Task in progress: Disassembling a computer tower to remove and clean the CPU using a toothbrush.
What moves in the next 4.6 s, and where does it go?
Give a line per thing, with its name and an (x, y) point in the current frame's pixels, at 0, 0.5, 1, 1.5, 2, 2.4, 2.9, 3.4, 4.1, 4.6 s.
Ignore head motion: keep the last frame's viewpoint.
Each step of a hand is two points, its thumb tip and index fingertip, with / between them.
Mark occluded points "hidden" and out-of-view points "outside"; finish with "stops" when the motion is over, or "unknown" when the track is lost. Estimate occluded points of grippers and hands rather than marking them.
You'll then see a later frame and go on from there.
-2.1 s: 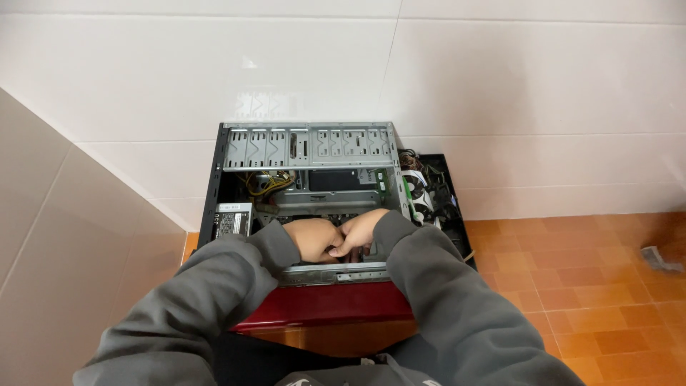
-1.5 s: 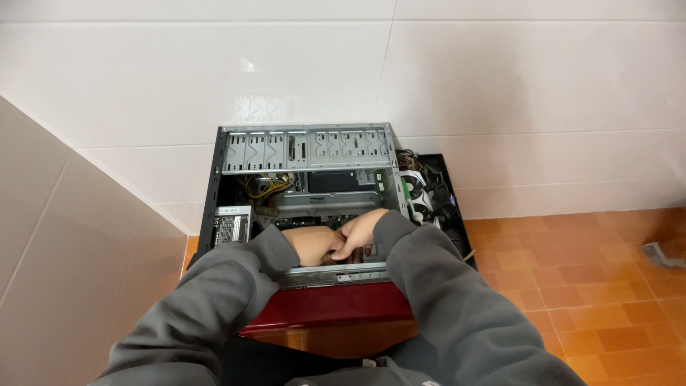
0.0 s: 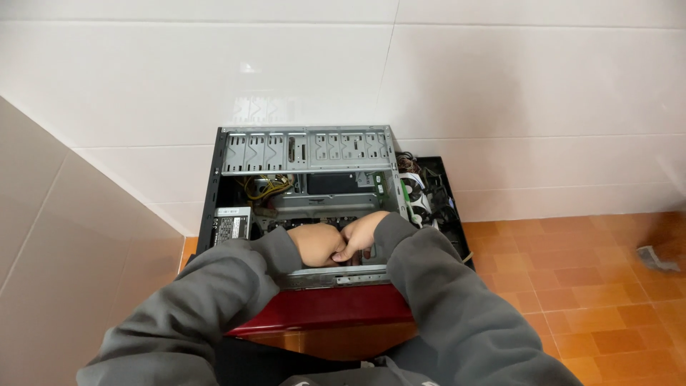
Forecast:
black-handled screwdriver: hidden (333, 255) (338, 248) (334, 253) (332, 254) (332, 252) (332, 256) (341, 251) (317, 139) (306, 136)
left hand: (338, 262)/(327, 258) (335, 263)/(332, 262) (337, 263)/(324, 259) (335, 262)/(329, 258) (335, 261)/(331, 260) (335, 263)/(323, 259) (334, 268)/(331, 261) (338, 260)/(336, 256) (324, 144)/(318, 130) (313, 138)/(309, 126)
right hand: (337, 262)/(343, 254) (335, 262)/(340, 254) (335, 261)/(339, 250) (337, 261)/(343, 254) (332, 265)/(352, 257) (334, 261)/(337, 250) (337, 265)/(340, 256) (333, 247)/(334, 232) (342, 190)/(338, 185) (499, 140)/(508, 143)

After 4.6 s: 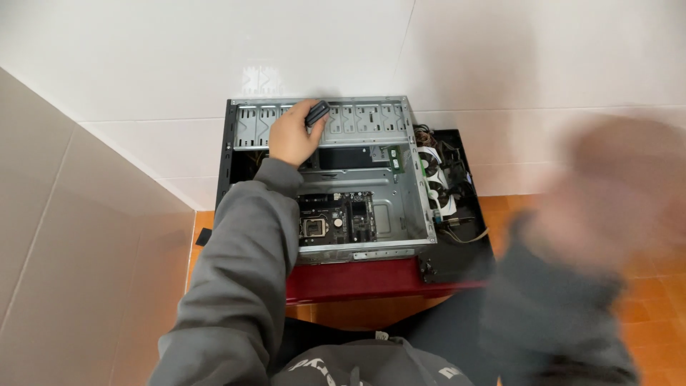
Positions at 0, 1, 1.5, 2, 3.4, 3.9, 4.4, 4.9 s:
black-handled screwdriver: (316, 114) (321, 119) (322, 118) (328, 123) (319, 128) (316, 130) stops
left hand: (323, 116)/(319, 103) (327, 121)/(323, 112) (328, 121)/(325, 111) (336, 127)/(329, 113) (331, 126)/(326, 123) (329, 128)/(322, 130) stops

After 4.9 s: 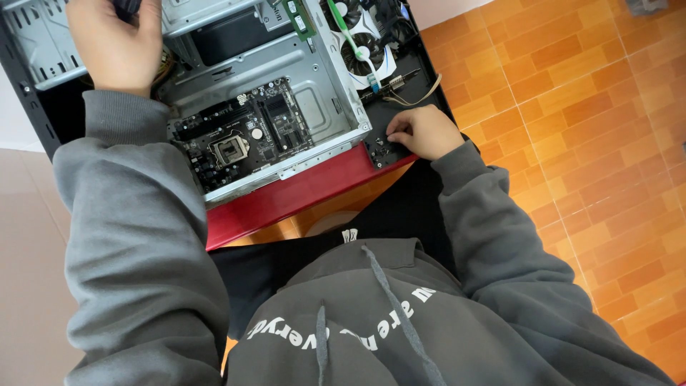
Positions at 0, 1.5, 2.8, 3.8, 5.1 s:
black-handled screwdriver: (126, 6) outside outside outside outside
small metal screw: hidden hidden hidden outside (192, 14)
right hand: (395, 139)/(391, 136) (396, 156)/(394, 152) outside outside (193, 24)/(192, 12)

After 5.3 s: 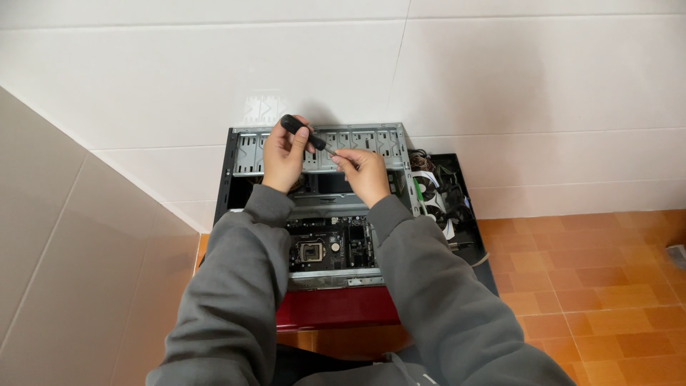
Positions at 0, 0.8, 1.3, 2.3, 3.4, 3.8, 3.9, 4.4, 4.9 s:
black-handled screwdriver: (307, 134) (308, 137) (309, 139) (265, 222) (274, 238) (277, 249) (277, 250) (282, 253) (284, 254)
left hand: (305, 128)/(307, 124) (308, 129)/(309, 126) (312, 130)/(312, 127) (276, 225)/(266, 204) (276, 252)/(276, 231) (276, 256)/(274, 242) (276, 258)/(274, 243) (277, 254)/(274, 246) (278, 247)/(277, 245)
right hand: (335, 159)/(335, 152) (332, 168)/(329, 160) (328, 171)/(328, 163) (295, 241)/(290, 237) (304, 247)/(304, 254) (308, 255)/(307, 261) (308, 255)/(308, 263) (305, 261)/(312, 265) (306, 263)/(315, 269)

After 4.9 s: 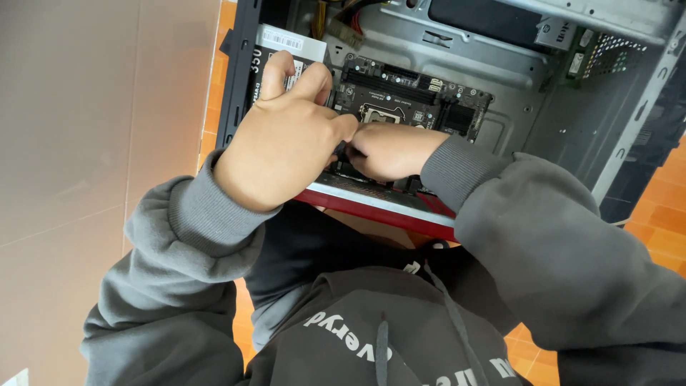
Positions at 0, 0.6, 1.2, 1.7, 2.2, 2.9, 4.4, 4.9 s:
black-handled screwdriver: (342, 151) (342, 154) (346, 155) (338, 136) (328, 144) (313, 146) (317, 144) (318, 142)
left hand: (334, 137)/(334, 133) (337, 133)/(334, 134) (338, 133)/(337, 135) (326, 131)/(318, 144) (319, 173)/(315, 147) (302, 156)/(309, 154) (314, 162)/(310, 148) (317, 162)/(310, 148)
right hand: (358, 160)/(367, 169) (358, 162)/(364, 164) (359, 163)/(365, 169) (327, 162)/(325, 150) (319, 166)/(331, 156) (315, 172)/(318, 152) (314, 151)/(310, 143) (311, 151)/(307, 140)

